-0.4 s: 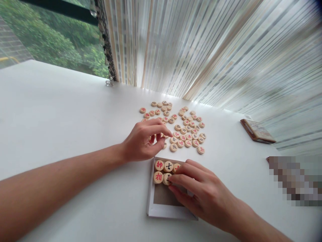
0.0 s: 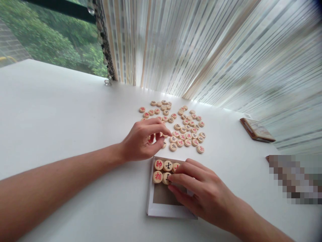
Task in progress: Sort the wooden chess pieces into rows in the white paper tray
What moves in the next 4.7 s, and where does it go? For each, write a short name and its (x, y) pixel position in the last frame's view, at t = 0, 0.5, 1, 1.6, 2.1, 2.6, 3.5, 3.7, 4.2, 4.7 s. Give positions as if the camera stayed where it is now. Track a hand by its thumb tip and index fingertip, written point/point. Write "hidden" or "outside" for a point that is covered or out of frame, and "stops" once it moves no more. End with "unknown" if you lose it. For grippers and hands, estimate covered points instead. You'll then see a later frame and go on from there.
left hand: (162, 138)/(171, 139) (161, 137)/(172, 139) (157, 126)/(164, 126) (157, 124)/(162, 124) (155, 124)/(162, 123) (158, 124)/(161, 123) (155, 119)/(158, 118) (144, 105)/(147, 104) (139, 106)/(141, 104) (147, 110)/(147, 107)
right hand: (173, 184)/(168, 186) (186, 165)/(185, 169) (195, 144)/(197, 152) (195, 137)/(195, 149) (194, 138)/(194, 149) (198, 135)/(195, 140) (193, 130)/(191, 136) (195, 117)/(193, 123) (177, 109)/(176, 114) (170, 115)/(170, 120)

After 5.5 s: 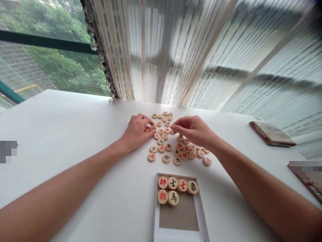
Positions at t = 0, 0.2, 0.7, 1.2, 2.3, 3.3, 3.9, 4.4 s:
wooden chess piece with red horse character: (151, 126) (152, 127) (162, 128) (174, 146) (187, 156) (186, 157) (186, 159) (188, 162)
left hand: (155, 130)/(154, 127) (154, 130)/(153, 128) (168, 131)/(165, 125) (181, 147)/(176, 140) (189, 159)/(188, 153) (189, 160)/(189, 151) (189, 163)/(191, 154) (191, 169)/(191, 158)
right hand: (170, 127)/(171, 132) (173, 125)/(174, 129) (176, 124)/(177, 128) (178, 149)/(178, 150) (187, 161)/(189, 155) (186, 163)/(186, 152) (186, 165)/(187, 154) (185, 168)/(189, 157)

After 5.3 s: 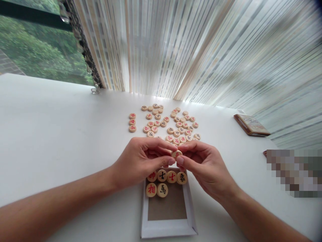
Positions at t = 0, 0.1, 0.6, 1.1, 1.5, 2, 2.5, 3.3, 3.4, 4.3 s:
left hand: (177, 163)/(179, 151) (177, 163)/(180, 152) (179, 168)/(183, 155) (177, 159)/(177, 146) (176, 158)/(175, 146) (177, 158)/(175, 145) (177, 159)/(177, 146) (178, 165)/(182, 154) (178, 167)/(183, 158) (175, 167)/(179, 158)
right hand: (174, 168)/(179, 151) (174, 167)/(179, 151) (174, 162)/(180, 153) (176, 159)/(178, 144) (175, 160)/(177, 145) (174, 161)/(176, 145) (173, 162)/(176, 146) (169, 171)/(176, 162) (169, 171)/(177, 165) (170, 175)/(177, 166)

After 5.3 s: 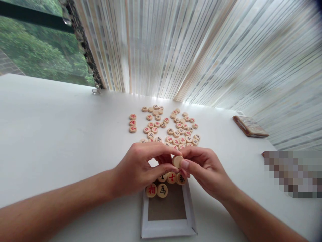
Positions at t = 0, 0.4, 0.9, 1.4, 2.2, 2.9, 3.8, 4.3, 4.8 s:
wooden chess piece with red horse character: (178, 161) (178, 160) (176, 159) (174, 163) (173, 168) (177, 204) (172, 193) stops
left hand: (178, 169)/(180, 158) (177, 168)/(182, 157) (173, 164)/(180, 156) (170, 160)/(175, 163) (154, 141)/(162, 143) (155, 144)/(164, 147) stops
right hand: (178, 163)/(176, 166) (178, 166)/(177, 164) (176, 163)/(175, 160) (174, 167)/(172, 158) (174, 173)/(178, 172) (183, 206)/(181, 213) (175, 198)/(173, 201) (175, 197)/(172, 199) (193, 175)/(188, 174)

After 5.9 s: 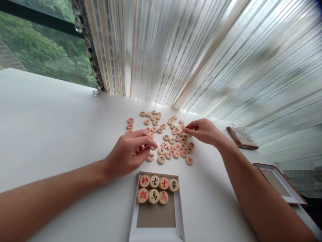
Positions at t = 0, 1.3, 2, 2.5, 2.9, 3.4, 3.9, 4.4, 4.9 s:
wooden chess piece with red horse character: (183, 126) (160, 144) (156, 144) (155, 144) (155, 144) (155, 139) (155, 142) (156, 145) (157, 142)
left hand: (147, 147)/(157, 150) (154, 145)/(155, 142) (158, 146)/(158, 145) (158, 147)/(157, 146) (156, 143)/(156, 142) (158, 145)/(155, 136) (161, 151)/(156, 141) (159, 151)/(158, 145) (159, 149)/(159, 140)
right hand: (182, 130)/(185, 133) (160, 151)/(157, 135) (157, 151)/(156, 141) (153, 154)/(156, 145) (156, 146)/(153, 138) (157, 141)/(153, 137) (153, 153)/(152, 139) (152, 147)/(154, 148) (155, 151)/(152, 141)

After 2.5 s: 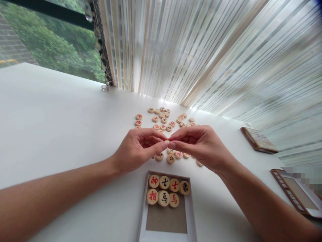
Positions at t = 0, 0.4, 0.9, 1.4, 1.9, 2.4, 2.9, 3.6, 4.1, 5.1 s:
left hand: (171, 146)/(169, 145) (169, 141)/(168, 140) (171, 144)/(167, 134) (174, 151)/(168, 139) (171, 150)/(170, 144) (172, 148)/(172, 138) (171, 150)/(175, 140) stops
right hand: (167, 153)/(169, 144) (170, 145)/(166, 136) (170, 139)/(165, 135) (167, 152)/(164, 137) (165, 145)/(165, 146) (169, 150)/(164, 139) (167, 150)/(169, 145) (167, 150)/(168, 147) (170, 157)/(168, 147) (165, 155)/(170, 147)

